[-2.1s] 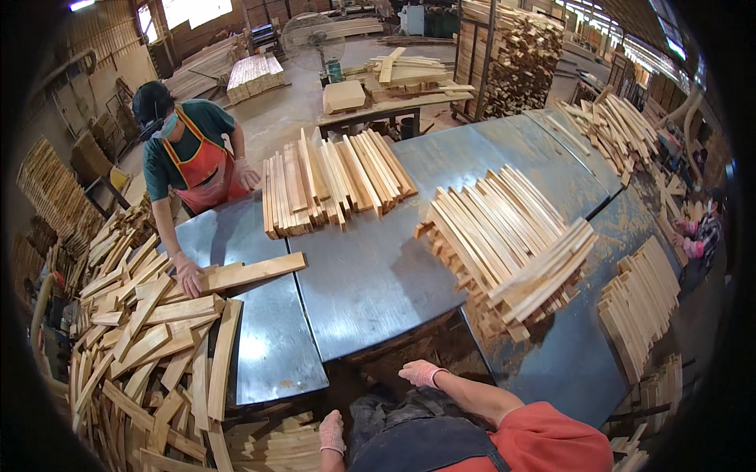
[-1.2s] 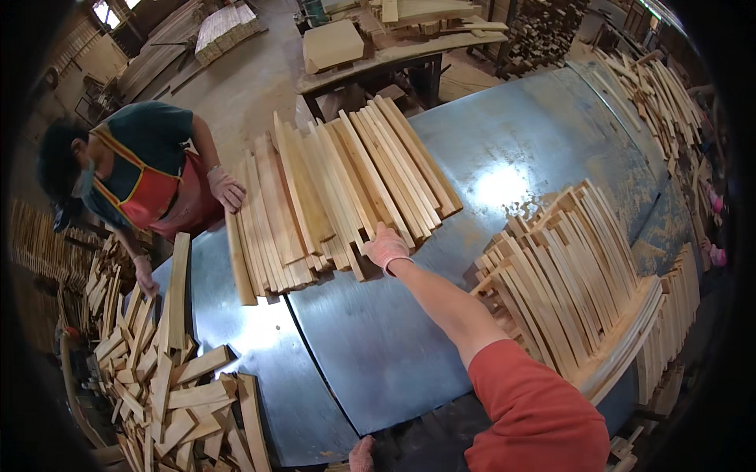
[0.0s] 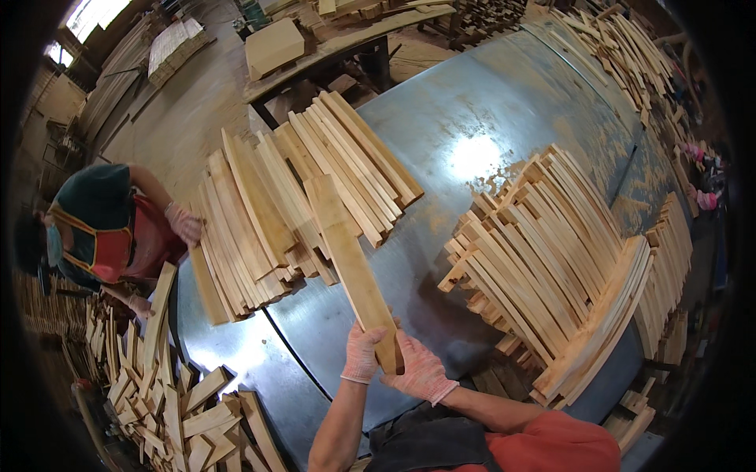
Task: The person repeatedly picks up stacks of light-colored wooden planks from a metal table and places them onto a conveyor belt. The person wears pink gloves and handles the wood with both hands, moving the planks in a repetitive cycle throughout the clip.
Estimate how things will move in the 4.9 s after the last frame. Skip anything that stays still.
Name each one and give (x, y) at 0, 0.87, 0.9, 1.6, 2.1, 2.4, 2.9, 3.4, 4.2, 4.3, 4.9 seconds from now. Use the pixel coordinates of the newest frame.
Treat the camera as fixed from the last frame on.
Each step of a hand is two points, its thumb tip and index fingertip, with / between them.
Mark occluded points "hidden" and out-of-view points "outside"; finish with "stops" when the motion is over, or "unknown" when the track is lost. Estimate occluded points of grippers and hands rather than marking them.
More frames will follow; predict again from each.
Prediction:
wide flat wooden plank: (353, 271) (245, 269) (240, 268) (222, 278) (222, 278) (222, 278) hidden hidden hidden hidden hidden
long yellowish wooden plank: (254, 201) (254, 201) (254, 201) (247, 194) (450, 230) (581, 273) (620, 281) stops
left hand: (384, 333)/(382, 308) (257, 294)/(256, 289) (252, 294)/(251, 290) (275, 232)/(261, 238) (418, 306)/(422, 292) (546, 346)/(541, 342) (537, 338)/(532, 321) (272, 263)/(244, 259) (326, 223)/(304, 207) (341, 222)/(325, 204) (351, 210)/(338, 196)
right hand: (384, 378)/(401, 330) (341, 301)/(354, 264) (344, 294)/(356, 259) (308, 273)/(316, 244) (367, 356)/(373, 346) (387, 361)/(388, 343) (393, 351)/(399, 334) (357, 206)/(374, 181) (386, 164)/(403, 163) (374, 167)/(389, 166) (367, 171)/(391, 149)

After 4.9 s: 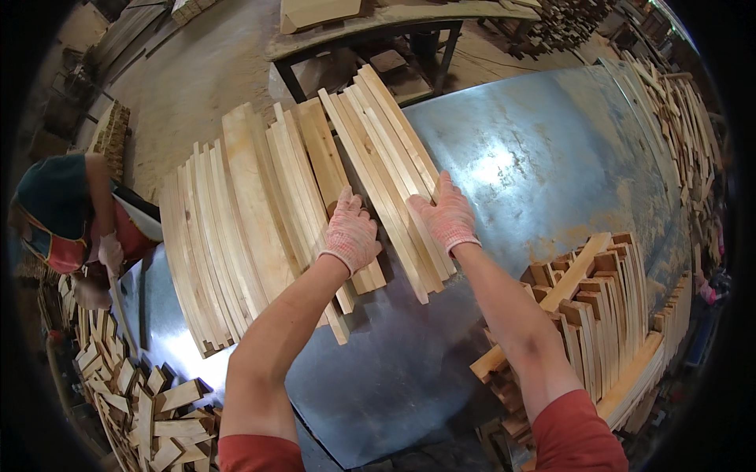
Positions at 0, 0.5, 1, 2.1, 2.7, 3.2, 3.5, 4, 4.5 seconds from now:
large bundle of pale wooden planks: (331, 195) (328, 211) (313, 213) (321, 205) (352, 318) (380, 404) (391, 422) (400, 433) (396, 438)
broad pale wooden planks: (256, 203) (256, 203) (256, 203) (278, 215) (309, 336) (347, 424) (357, 440) (377, 461) (376, 466)
left hand: (383, 247)/(368, 221) (359, 269)/(350, 243) (279, 342)/(265, 338) (310, 324)/(260, 305) (330, 420)/(292, 400) outside/(324, 462) outside outside/(384, 467) outside
right hand: (415, 200)/(450, 175) (412, 187)/(429, 180) (386, 206)/(396, 194) (391, 189)/(425, 166) (426, 332)/(461, 315) (453, 421)/(483, 400) (455, 431)/(484, 407) (450, 435)/(478, 405) (449, 432)/(478, 401)

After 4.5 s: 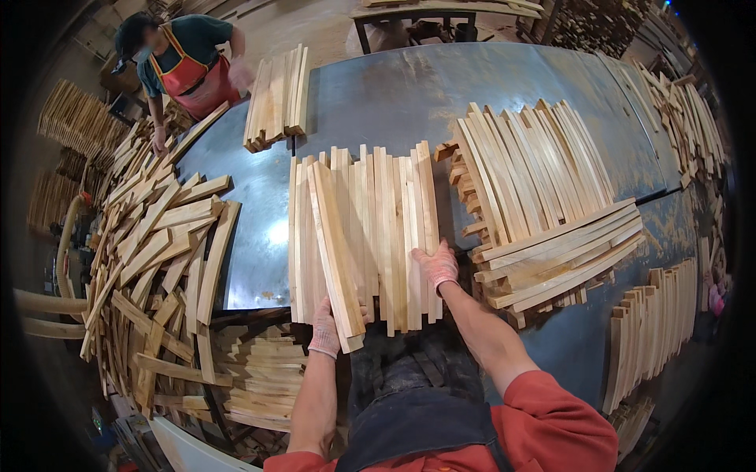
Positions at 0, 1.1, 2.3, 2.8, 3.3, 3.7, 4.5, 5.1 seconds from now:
large bundle of pale wooden planks: (364, 238) (362, 238) (373, 232) (373, 232) (367, 237) (359, 261) (282, 333) outside
broad pale wooden planks: (335, 254) (360, 241) (550, 192) (551, 233) (551, 233) (551, 233) hidden hidden
left hand: (329, 293)/(353, 295) (279, 255)/(272, 248) (525, 210)/(517, 193) (395, 205)/(392, 186) (295, 242)/(300, 238) (298, 263)/(303, 260) (262, 398)/(259, 380) outside
right hand: (413, 252)/(447, 239) (440, 238)/(449, 222) (402, 245)/(422, 236) (418, 247)/(436, 233) (445, 231)/(450, 220) (436, 263)/(430, 262) (371, 278)/(378, 278) (252, 447)/(254, 438)

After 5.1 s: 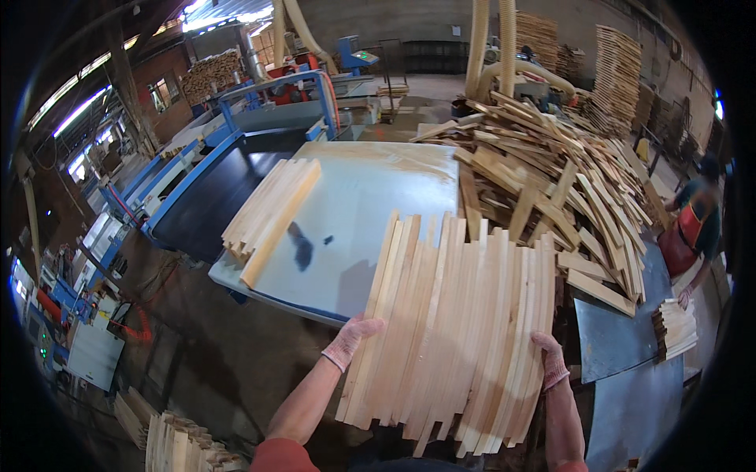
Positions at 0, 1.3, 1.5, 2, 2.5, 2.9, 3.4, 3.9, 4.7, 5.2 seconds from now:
large bundle of pale wooden planks: (455, 330) (307, 222) (275, 219) (213, 210) (201, 208) (206, 204) hidden hidden hidden hidden
small bundle of pale wooden planks: (272, 215) (262, 203) (238, 202) (192, 198) (180, 199) (186, 187) hidden hidden hidden hidden
left hand: (379, 323)/(387, 313) (253, 210)/(245, 201) (232, 208)/(227, 201) (191, 205)/(188, 199) (176, 204)/(172, 197) (180, 185)/(178, 178) (231, 256)/(241, 259) (296, 375)/(290, 371) (396, 454)/(387, 449) outside
right hand: (536, 337)/(523, 331) (394, 231)/(396, 234) (353, 227)/(354, 229) (269, 215)/(270, 217) (226, 199)/(235, 199) (220, 213)/(233, 213) (225, 328)/(222, 329) (258, 435)/(253, 436) outside unknown

